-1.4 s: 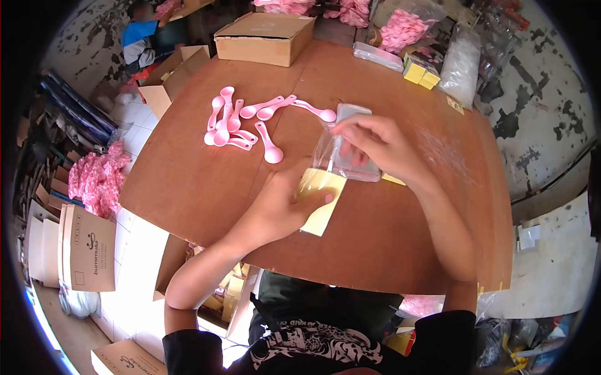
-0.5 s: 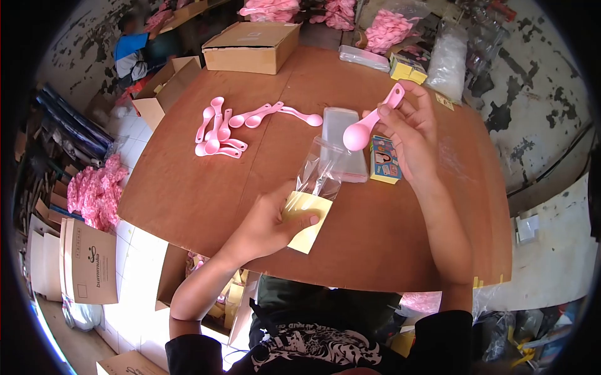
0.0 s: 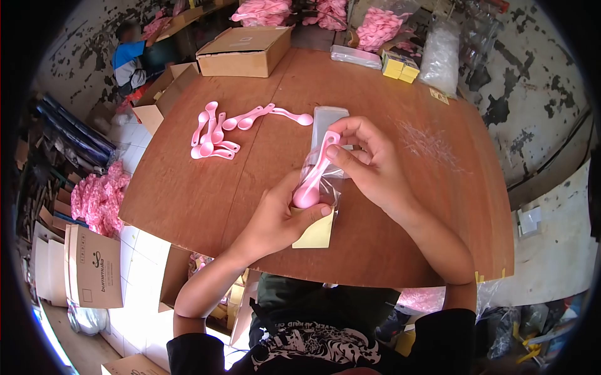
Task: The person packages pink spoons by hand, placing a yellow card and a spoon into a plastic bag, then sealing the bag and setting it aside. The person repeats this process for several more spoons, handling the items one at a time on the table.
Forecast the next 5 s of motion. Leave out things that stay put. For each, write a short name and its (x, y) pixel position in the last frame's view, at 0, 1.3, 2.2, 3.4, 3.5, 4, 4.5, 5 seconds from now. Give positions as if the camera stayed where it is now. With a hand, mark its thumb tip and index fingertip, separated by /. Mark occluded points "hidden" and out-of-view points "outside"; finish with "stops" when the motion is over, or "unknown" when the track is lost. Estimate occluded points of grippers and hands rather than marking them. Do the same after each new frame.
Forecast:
pink plastic spoon: (316, 172) (327, 175) (341, 182) (349, 231) (350, 229) (353, 204) (345, 191) (344, 189)
yellow card: (315, 228) (328, 217) (336, 227) (331, 234) (336, 240) (336, 226) (332, 210) (330, 216)
clear plastic bag: (318, 204) (329, 199) (341, 204) (338, 217) (341, 222) (353, 197) (336, 199) (333, 204)
left hand: (328, 207)/(320, 174) (306, 187)/(296, 162) (351, 186)/(356, 172) (338, 219)/(354, 192) (344, 219)/(359, 192) (339, 185)/(342, 155) (333, 178)/(335, 160) (317, 181)/(321, 172)
right hand: (329, 146)/(332, 130) (347, 151)/(343, 144) (372, 157)/(371, 142) (367, 187)/(360, 180) (370, 182)/(364, 176) (451, 130)/(442, 125) (351, 190)/(345, 181) (354, 184)/(346, 178)

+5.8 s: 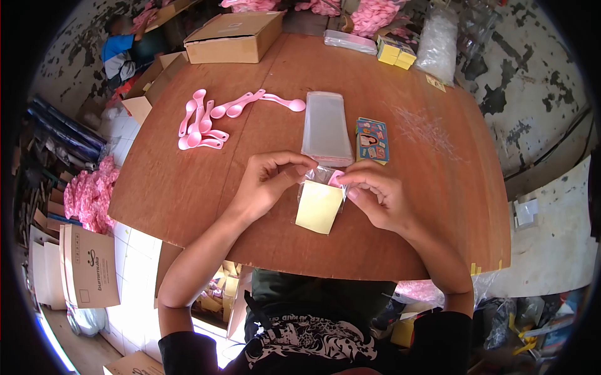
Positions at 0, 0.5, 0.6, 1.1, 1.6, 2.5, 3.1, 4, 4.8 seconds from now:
pink plastic spoon: (334, 180) (321, 203) (302, 258) hidden hidden hidden hidden hidden hidden
yellow card: (319, 207) (308, 235) (282, 274) hidden hidden hidden hidden hidden hidden
clear plastic bag: (321, 199) (308, 227) (287, 270) hidden hidden hidden hidden hidden hidden
pink plastic spoon: (285, 101) (285, 101) (285, 101) (285, 101) (285, 101) (285, 101) (285, 101) (285, 101) (317, 110)
yellow card: hidden hidden hidden hidden (370, 141) (340, 168) (338, 173) (263, 207) (278, 209)
clear plastic bag: hidden hidden hidden (325, 131) (337, 170) (287, 217) (294, 200) (265, 198) (280, 194)
left hand: (305, 168)/(315, 162) (305, 234)/(304, 211) (282, 284)/(283, 260) (252, 314)/(254, 297) (331, 174)/(335, 163) (312, 190)/(319, 167) (321, 195)/(327, 165) (270, 186)/(256, 143) (291, 191)/(265, 133)
right hand: (349, 188)/(339, 180) (329, 221)/(325, 200) (330, 207)/(326, 191) (338, 146)/(337, 143) (362, 155)/(361, 147) (371, 152)/(370, 147) (369, 159)/(369, 151) (279, 124)/(275, 123) (314, 100)/(321, 79)

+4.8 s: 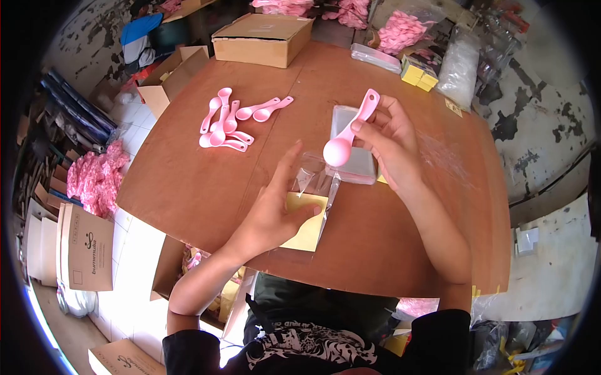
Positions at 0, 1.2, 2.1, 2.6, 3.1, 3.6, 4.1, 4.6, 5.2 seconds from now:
pink plastic spoon: (352, 128) (351, 168) (346, 181) (339, 203) (345, 231) (373, 216) (364, 199) (400, 189) (364, 202)
yellow card: (304, 221) (328, 232) (321, 240) (318, 238) (318, 260) (347, 245) (337, 232) (379, 194) (350, 232)
clear plastic bag: (308, 206) (329, 223) (326, 227) (325, 225) (326, 251) (355, 225) (344, 216) (388, 186) (353, 222)
left hand: (319, 205)/(299, 144) (335, 212)/(333, 160) (330, 172)/(340, 167) (335, 173)/(341, 158) (326, 224)/(355, 163) (347, 206)/(324, 130) (334, 182)/(314, 122) (371, 213)/(342, 115) (355, 215)/(356, 198)
right hand: (354, 119)/(361, 99) (354, 159)/(368, 127) (344, 177)/(359, 148) (356, 183)/(357, 177) (360, 212)/(368, 208) (431, 164)/(433, 165) (411, 155)/(408, 147) (407, 163)/(410, 159) (367, 203)/(362, 195)

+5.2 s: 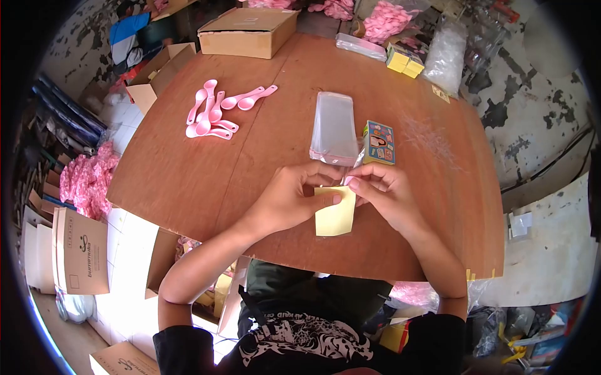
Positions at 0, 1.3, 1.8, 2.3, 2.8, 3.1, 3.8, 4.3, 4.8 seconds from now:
pink plastic spoon: (347, 182) (345, 180) (344, 181) (336, 191) hidden hidden hidden hidden hidden
yellow card: (334, 211) (326, 206) (326, 210) (313, 218) (211, 277) hidden hidden hidden hidden
clear plastic bag: (337, 201) (328, 201) (328, 204) (315, 214) (211, 273) hidden hidden hidden hidden
clear plastic bag: hidden hidden hidden hidden (335, 129) (335, 129) (335, 130) (336, 138) (328, 157)
left hand: (338, 194)/(339, 177) (307, 175)/(324, 176) (310, 183)/(324, 182) (317, 210)/(307, 174) (197, 274)/(178, 238) (259, 229)/(256, 203) (310, 145)/(313, 133) (315, 154)/(325, 145) (324, 146)/(326, 138)
right hand: (350, 181)/(345, 175) (360, 179)/(350, 181) (359, 187)/(350, 185) (336, 208)/(341, 196) (345, 149)/(347, 143) (348, 134)/(348, 134) (341, 142)/(339, 139) (343, 135)/(342, 138) (370, 151)/(371, 143)

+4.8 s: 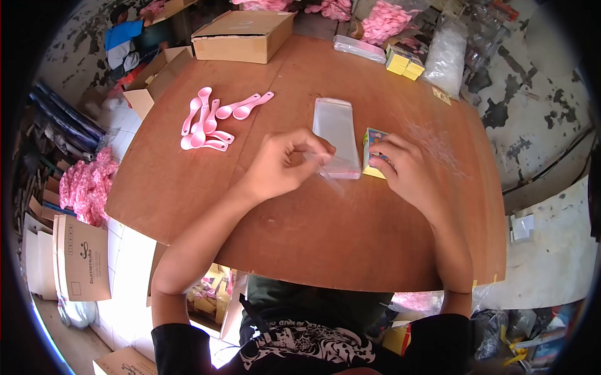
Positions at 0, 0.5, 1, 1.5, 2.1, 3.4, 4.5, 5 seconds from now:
pink plastic spoon: (253, 106) (253, 106) (253, 106) (253, 106) (253, 106) (334, 188) (336, 196) (338, 218)
yellow card: (377, 148) (399, 135) (367, 171) (355, 197) (266, 227) (285, 235) (318, 223) (322, 236)
clear plastic bag: (327, 172) (307, 188) (309, 204) (358, 190) (273, 198) (297, 218) (329, 205) (333, 218)
left hand: (323, 161)/(324, 152) (318, 144)/(323, 142) (342, 180)/(342, 176) (369, 176)/(373, 166) (280, 200)/(276, 183) (309, 221)/(313, 183) (324, 163)/(333, 163) (327, 193)/(338, 177)
right hand: (371, 164)/(372, 155) (415, 142)/(417, 136) (394, 154)/(392, 150) (380, 181)/(377, 174) (282, 129)/(278, 125) (347, 180)/(342, 171) (343, 175)/(347, 165) (354, 179)/(356, 174)

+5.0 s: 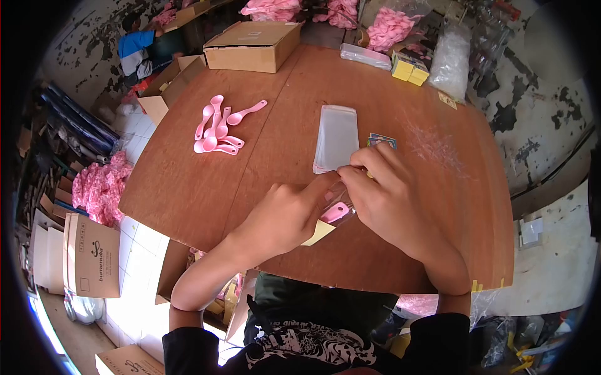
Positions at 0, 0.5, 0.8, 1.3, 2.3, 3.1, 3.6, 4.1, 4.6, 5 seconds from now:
pink plastic spoon: (333, 214) (337, 205) (341, 202) (337, 207) (324, 207) (200, 244) hidden hidden hidden hidden
yellow card: (318, 232) (321, 232) (326, 226) (328, 233) (312, 235) (197, 271) hidden hidden hidden hidden
clear plastic bag: (329, 215) (329, 196) (332, 205) (330, 207) (314, 227) (198, 264) hidden hidden hidden hidden
left hand: (324, 191)/(334, 176) (306, 178)/(316, 160) (320, 178)/(330, 178) (340, 230)/(337, 203) (293, 199)/(305, 195) (183, 255)/(178, 234) outside unknown
right hand: (348, 178)/(349, 173) (472, 122)/(467, 109) (393, 167)/(394, 140) (347, 180)/(345, 172) (341, 208)/(331, 207) (333, 224)/(332, 202) (341, 171)/(346, 162) (347, 164)/(346, 165) (353, 148)/(352, 147) (345, 146)/(346, 145)

